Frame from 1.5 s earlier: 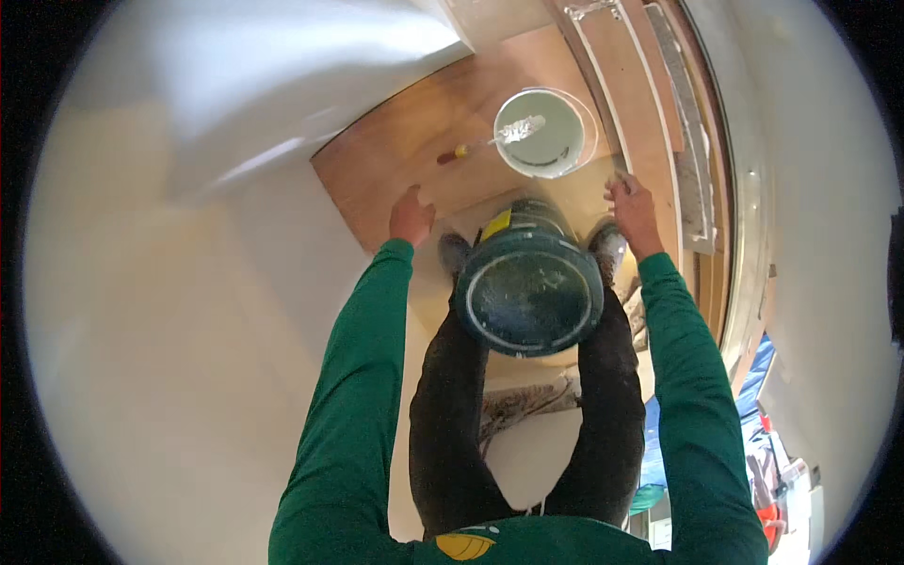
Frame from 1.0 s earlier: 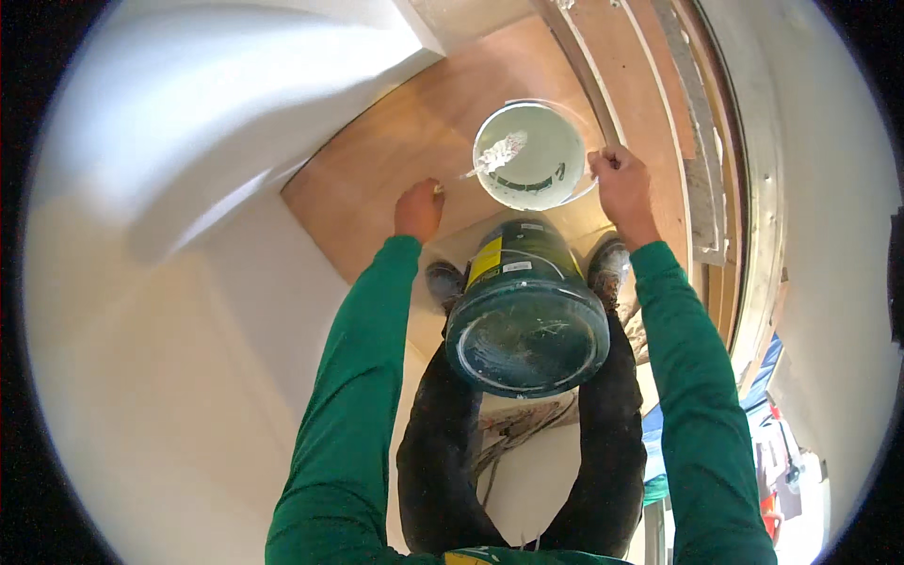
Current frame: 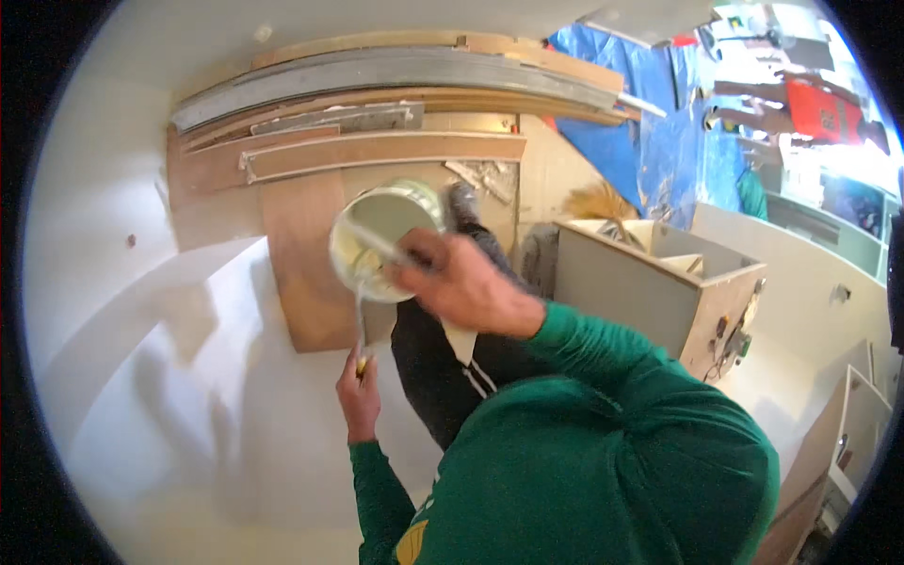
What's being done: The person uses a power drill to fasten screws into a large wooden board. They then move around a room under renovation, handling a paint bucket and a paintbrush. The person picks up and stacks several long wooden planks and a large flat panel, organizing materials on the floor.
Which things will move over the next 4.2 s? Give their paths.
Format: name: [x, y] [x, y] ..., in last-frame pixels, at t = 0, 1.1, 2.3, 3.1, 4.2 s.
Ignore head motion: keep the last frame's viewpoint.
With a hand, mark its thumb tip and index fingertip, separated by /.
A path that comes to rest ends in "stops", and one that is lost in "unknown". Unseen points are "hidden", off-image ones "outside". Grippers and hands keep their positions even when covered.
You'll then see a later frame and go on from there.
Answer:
paint bucket with white handle: [387, 243] [710, 223] [783, 150] [770, 127] [774, 184]
small paint roller: [360, 314] [624, 194] [731, 88] [758, 85] [778, 152]
left hand: [376, 351]/[363, 341] [583, 214]/[563, 214] [740, 88]/[729, 89] [761, 66]/[752, 63] [786, 139]/[780, 133]
right hand: [403, 267]/[411, 260] [768, 255]/[754, 257] [825, 161]/[814, 164] [808, 130]/[801, 130] [810, 193]/[802, 191]

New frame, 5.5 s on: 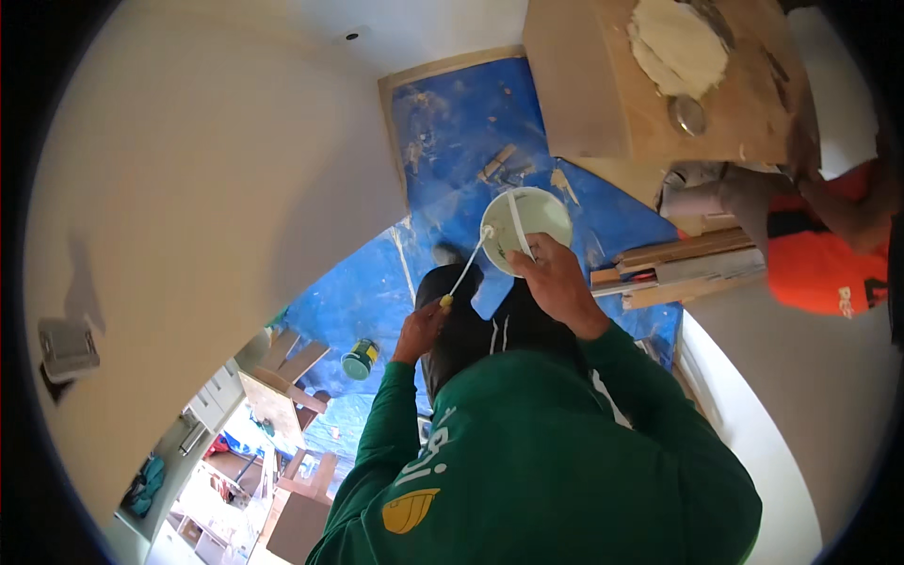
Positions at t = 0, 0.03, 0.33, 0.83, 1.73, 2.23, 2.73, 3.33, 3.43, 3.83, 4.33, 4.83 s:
paint bucket with white handle: [525, 229] [526, 225] [496, 161] [435, 113] [420, 96] [420, 96] [420, 96] [420, 96] [420, 96] [420, 96] [420, 96] hidden
small paint roller: [465, 270] [467, 267] [456, 206] [423, 157] [414, 141] [414, 141] [414, 141] hidden hidden hidden hidden hidden
left hand: [447, 314]/[447, 308] [447, 308]/[447, 303] [447, 246]/[446, 244] [430, 184]/[427, 189] [411, 176]/[407, 176] [453, 250]/[449, 247] [407, 238]/[405, 224] [443, 233]/[448, 221] [448, 235]/[451, 223] [525, 266]/[510, 264] [692, 249]/[674, 264] [752, 243]/[744, 268]
right hand: [512, 259]/[519, 250] [512, 251]/[517, 244] [487, 172]/[495, 169] [431, 115]/[438, 115] [486, 191]/[491, 184] [510, 281]/[522, 268] [496, 297]/[503, 298] [543, 359]/[537, 362] [543, 367]/[536, 372] [546, 337]/[539, 341] [601, 330]/[596, 328] [633, 316]/[624, 316]

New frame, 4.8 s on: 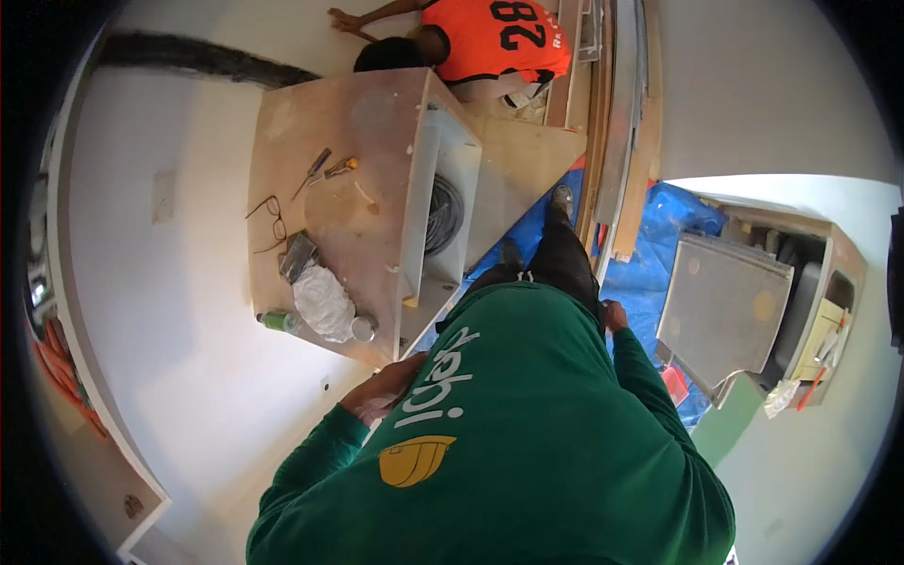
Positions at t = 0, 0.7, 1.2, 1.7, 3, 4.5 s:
long wooden board with white edges: [564, 88] [564, 88] [564, 88] [564, 88] outside [624, 50]
left hand: [428, 354]/[447, 366] [477, 263]/[473, 268] [512, 136]/[495, 137] [528, 175]/[507, 159] [522, 170]/[507, 159] [610, 86]/[623, 90]
right hand: [597, 303]/[598, 305] [615, 226]/[619, 233] [624, 200]/[630, 211] [583, 156]/[594, 163] [661, 87]/[666, 104] [620, 250]/[656, 238]

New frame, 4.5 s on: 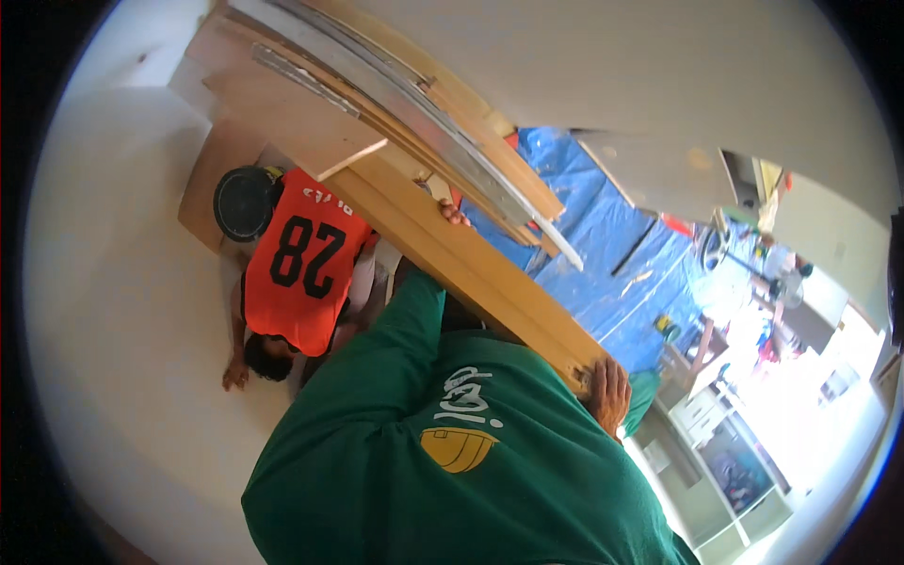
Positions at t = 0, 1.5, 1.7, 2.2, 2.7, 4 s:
long wooden board with white edges: [417, 226] [396, 230] [388, 231] [388, 231] [387, 217] [439, 216]
left hand: [427, 208]/[441, 203] [430, 243]/[445, 235] [420, 241]/[434, 232] [420, 238]/[433, 231] [426, 234]/[441, 228] [393, 181]/[410, 181]
right hand: [588, 389]/[602, 364] [566, 397]/[576, 378] [565, 392]/[576, 372] [573, 382]/[582, 363] [569, 387]/[579, 366] [544, 338]/[560, 331]

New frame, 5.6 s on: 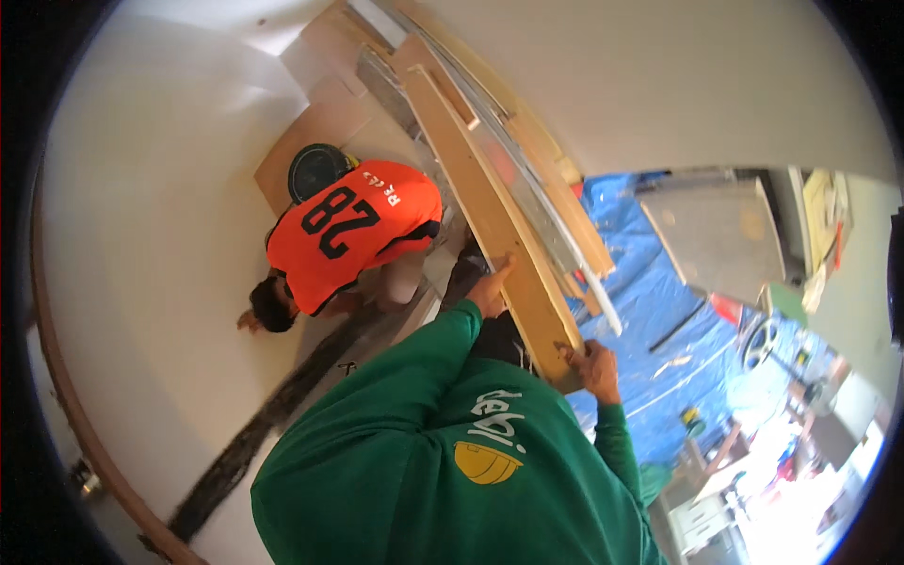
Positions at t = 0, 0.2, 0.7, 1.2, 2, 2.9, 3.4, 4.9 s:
long wooden board with white edges: [487, 212] [482, 205] [492, 193] [506, 186] [502, 182] [495, 182] [491, 182] [560, 207]
left hand: [521, 284]/[517, 264] [523, 274]/[521, 264] [542, 256]/[534, 260] [555, 264]/[547, 254] [549, 254]/[540, 256] [541, 256]/[528, 259] [539, 258]/[526, 261] [566, 204]/[569, 218]
right hand: [565, 350]/[583, 357] [574, 344]/[586, 353] [592, 321]/[601, 341] [606, 308]/[610, 334] [604, 315]/[611, 307] [593, 312]/[594, 338] [586, 317]/[592, 335] [635, 291]/[629, 309]

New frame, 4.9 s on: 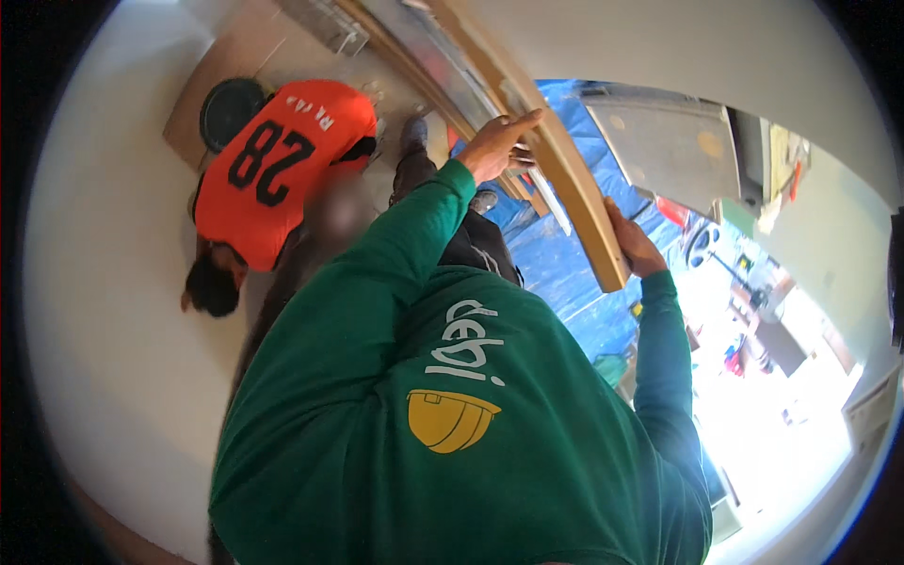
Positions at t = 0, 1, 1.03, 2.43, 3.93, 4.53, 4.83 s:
long wooden board with white edges: [530, 120] [475, 94] [473, 91] [491, 36] outside outside [476, 25]
long gray metal channel: [459, 78] [459, 78] [459, 78] [459, 78] [410, 5] [403, 6] [424, 38]
left hand: [538, 118]/[537, 131] [513, 167]/[504, 165] [513, 170]/[503, 166] [477, 126]/[460, 129] [490, 97]/[479, 98] [491, 104]/[478, 103] [486, 101]/[471, 100]
right hand: [609, 208]/[598, 223] [530, 268]/[552, 241] [530, 269]/[551, 242] [516, 81]/[521, 63] [492, 65]/[500, 39] [457, 94]/[473, 65] [501, 71]/[525, 67]

